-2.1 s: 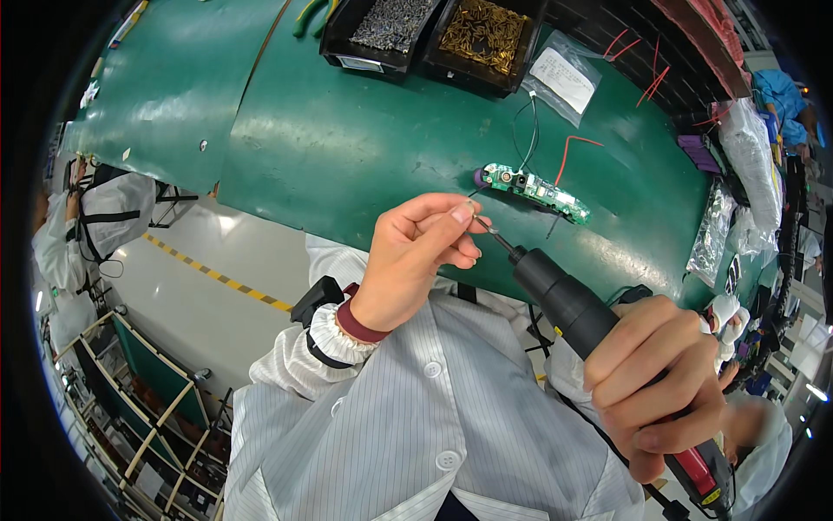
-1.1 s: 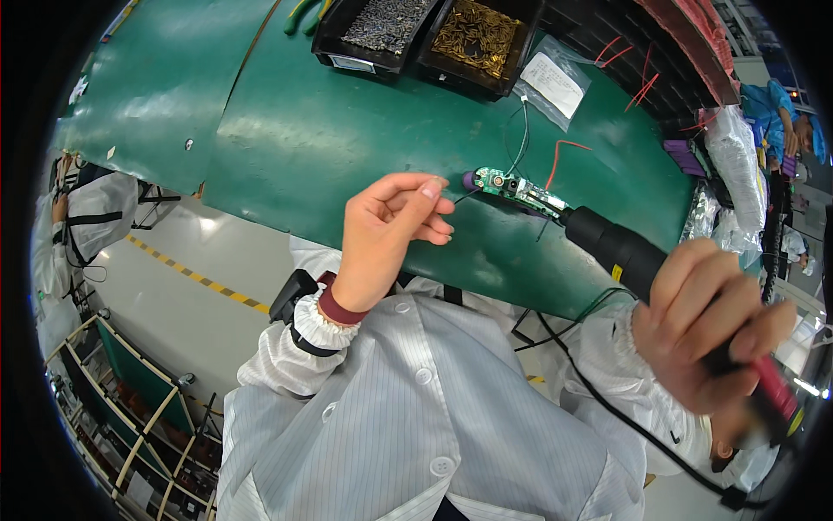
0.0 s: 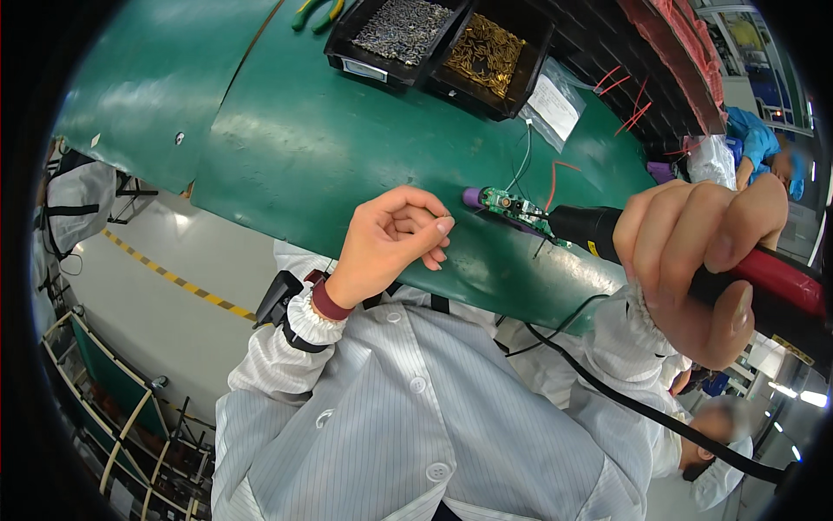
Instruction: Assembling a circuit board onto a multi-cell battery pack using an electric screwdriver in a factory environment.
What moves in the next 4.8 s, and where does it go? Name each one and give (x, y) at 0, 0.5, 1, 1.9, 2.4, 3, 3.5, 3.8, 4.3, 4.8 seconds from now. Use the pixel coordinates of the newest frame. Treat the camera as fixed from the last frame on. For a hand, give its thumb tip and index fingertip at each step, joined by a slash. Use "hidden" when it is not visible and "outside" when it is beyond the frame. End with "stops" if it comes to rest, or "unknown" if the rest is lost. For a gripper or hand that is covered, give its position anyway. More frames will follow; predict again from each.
black and red electric screwdriver: (651, 247) (649, 247) (641, 342) (629, 348) (624, 350) (620, 350) (645, 338) (675, 305) (676, 298) (679, 286)
left hand: (443, 223)/(443, 215) (439, 215)/(449, 212) (456, 239)/(472, 257) (482, 255)/(489, 262) (476, 276)/(479, 273) (471, 269)/(481, 272) (474, 256)/(494, 247) (469, 271)/(494, 259) (477, 275)/(468, 276) (483, 284)/(481, 283)
right hand: (730, 325)/(728, 250) (721, 329)/(721, 255) (703, 462)/(717, 419) unknown

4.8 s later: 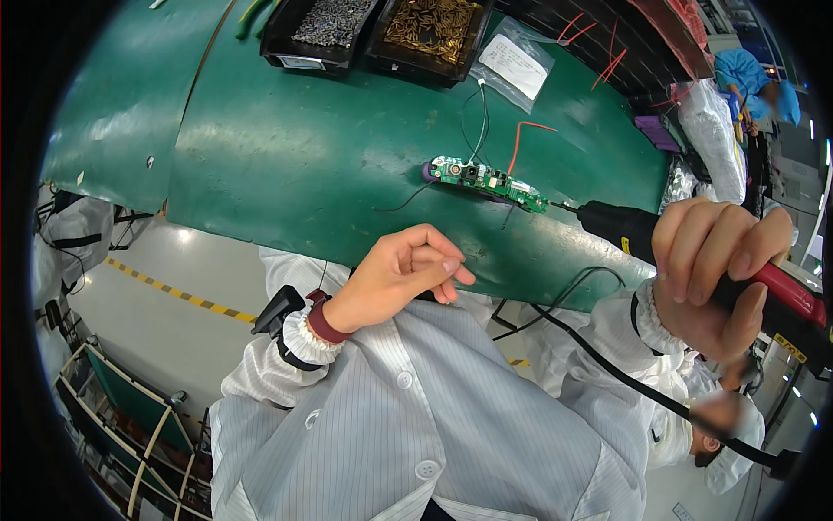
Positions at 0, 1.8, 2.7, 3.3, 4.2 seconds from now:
black and red electric screwdriver: (670, 245) (675, 281) (664, 248) stops
left hand: (454, 264)/(454, 263) (461, 253)/(460, 225) (466, 192)/(475, 165) stops
right hand: (754, 312)/(745, 266) (758, 374)/(754, 322) (743, 327)/(738, 263) (740, 320)/(741, 265) (755, 314)/(757, 264)

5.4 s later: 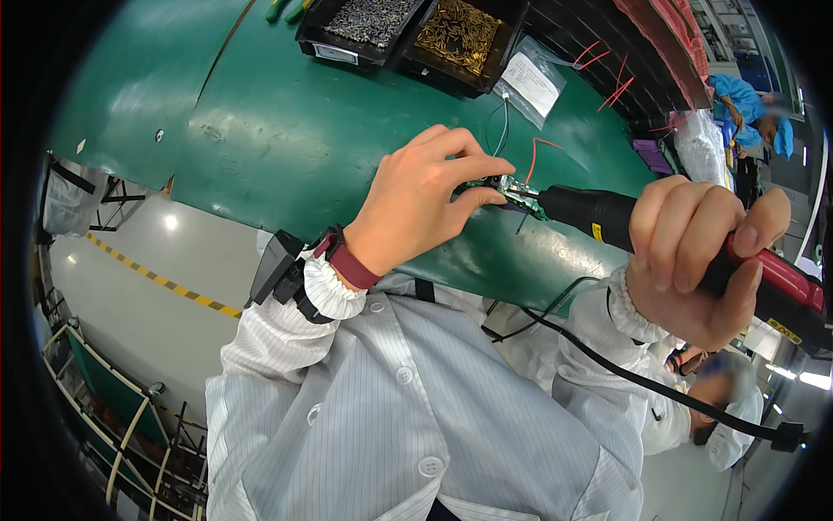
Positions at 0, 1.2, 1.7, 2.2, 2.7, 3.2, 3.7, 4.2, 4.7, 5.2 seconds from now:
black and red electric screwdriver: (651, 225) (641, 202) (633, 203) (654, 258) (568, 201) stops
purple battery pack with circuit board and red wire: (502, 190) (505, 191) (506, 192) (478, 190) (518, 184) (704, 214) (703, 282) hidden hidden hidden
purple battery pack with green top: hidden hidden hidden hidden (654, 157) (654, 157) (654, 157) (654, 157) (654, 157) (640, 177)
left hand: (489, 198)/(506, 171) (489, 194)/(506, 170) (491, 198)/(502, 176) (448, 191)/(456, 150) (485, 188)/(489, 104) (621, 215)/(635, 95) (517, 238)/(525, 191) (529, 262)/(535, 212) (532, 229)/(542, 193) (515, 223)/(520, 190)
right hand: (759, 286)/(749, 248) (700, 294)/(724, 209) (678, 276)/(704, 189) (614, 292)/(661, 231) (562, 211)/(567, 189) (686, 230)/(701, 222) (705, 285)/(703, 293) (690, 258)/(687, 264) (652, 188)/(661, 188) (635, 190)/(644, 195)

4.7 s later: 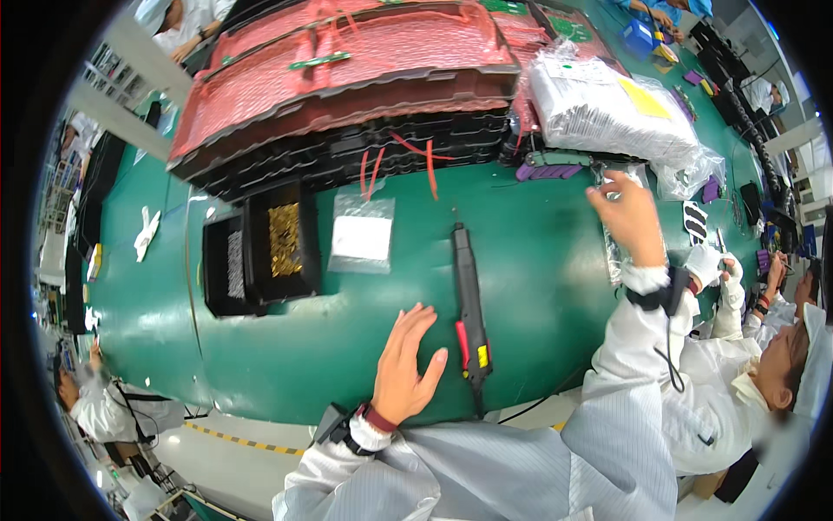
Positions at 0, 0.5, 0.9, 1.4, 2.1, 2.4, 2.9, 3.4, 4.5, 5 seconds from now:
purple battery pack with green top: (553, 165) (559, 200) (383, 370) (371, 377) (371, 366) (370, 361) (367, 370) (367, 370) hidden hidden
narrow green circuit board: hidden hidden hidden hidden hidden hidden (312, 355) (291, 360) hidden hidden
pink bubble wrap sheet: hidden hidden hidden hidden hidden (521, 9) (586, 52) (586, 52) (505, 6) outside
left hand: (443, 353)/(433, 318) (423, 356)/(414, 326) (366, 374)/(355, 360) (337, 391)/(339, 379) (359, 376)/(349, 354) (356, 362)/(343, 345) (285, 422)/(267, 364) (269, 371)/(276, 359) (232, 378)/(239, 377) (235, 376)/(241, 376)
right hand: (591, 192)/(607, 178) (570, 214)/(584, 209) (412, 367)/(413, 343) outside unknown

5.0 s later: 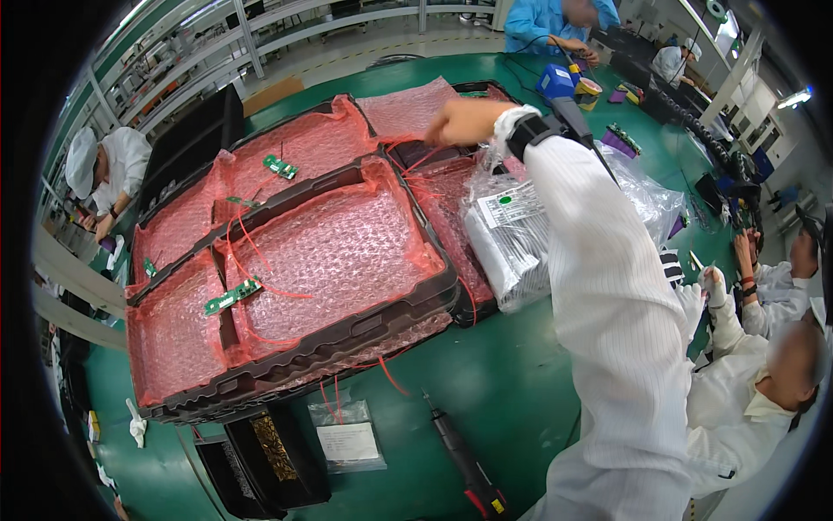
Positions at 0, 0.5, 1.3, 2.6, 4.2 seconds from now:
pink bubble wrap sheet: (406, 109) (402, 112) (459, 52) (436, 120) (436, 120)
right hand: (445, 138)/(428, 140) (440, 131)/(436, 126) (437, 75)/(443, 61) (574, 149)/(588, 141) (510, 96)/(509, 84)

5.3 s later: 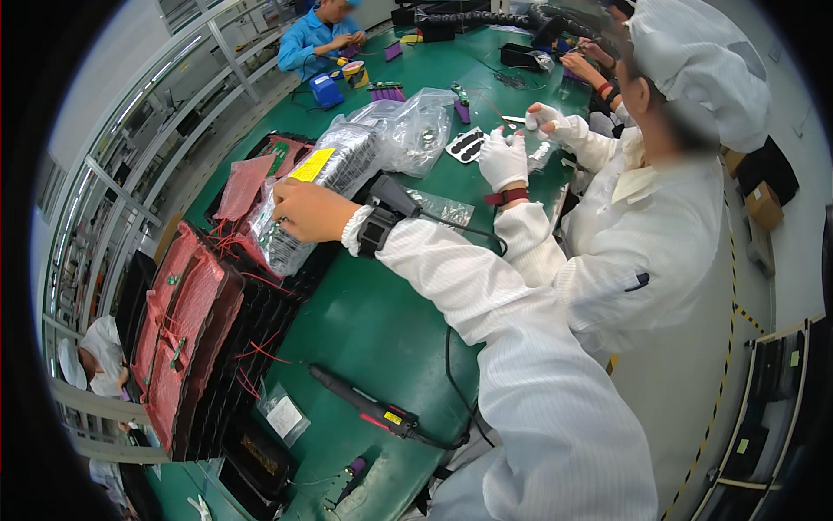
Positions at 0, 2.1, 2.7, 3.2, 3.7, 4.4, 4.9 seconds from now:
purple battery pack with green top: (346, 481) (346, 481) (346, 481) (346, 481) (351, 482) (336, 499) (336, 499)
narrow green circuit board: hidden (294, 517) (308, 506) (336, 488) (345, 480) (337, 492) (337, 492)
left hand: outside outside outside/(308, 520) (337, 499)/(324, 498) (353, 489)/(331, 485) (369, 504)/(322, 498) outside
right hand: (284, 230)/(280, 225) (323, 319)/(320, 310) (315, 299)/(312, 294) (364, 483)/(334, 473) (365, 466)/(347, 460) (272, 465)/(269, 460) (560, 448)/(571, 446)

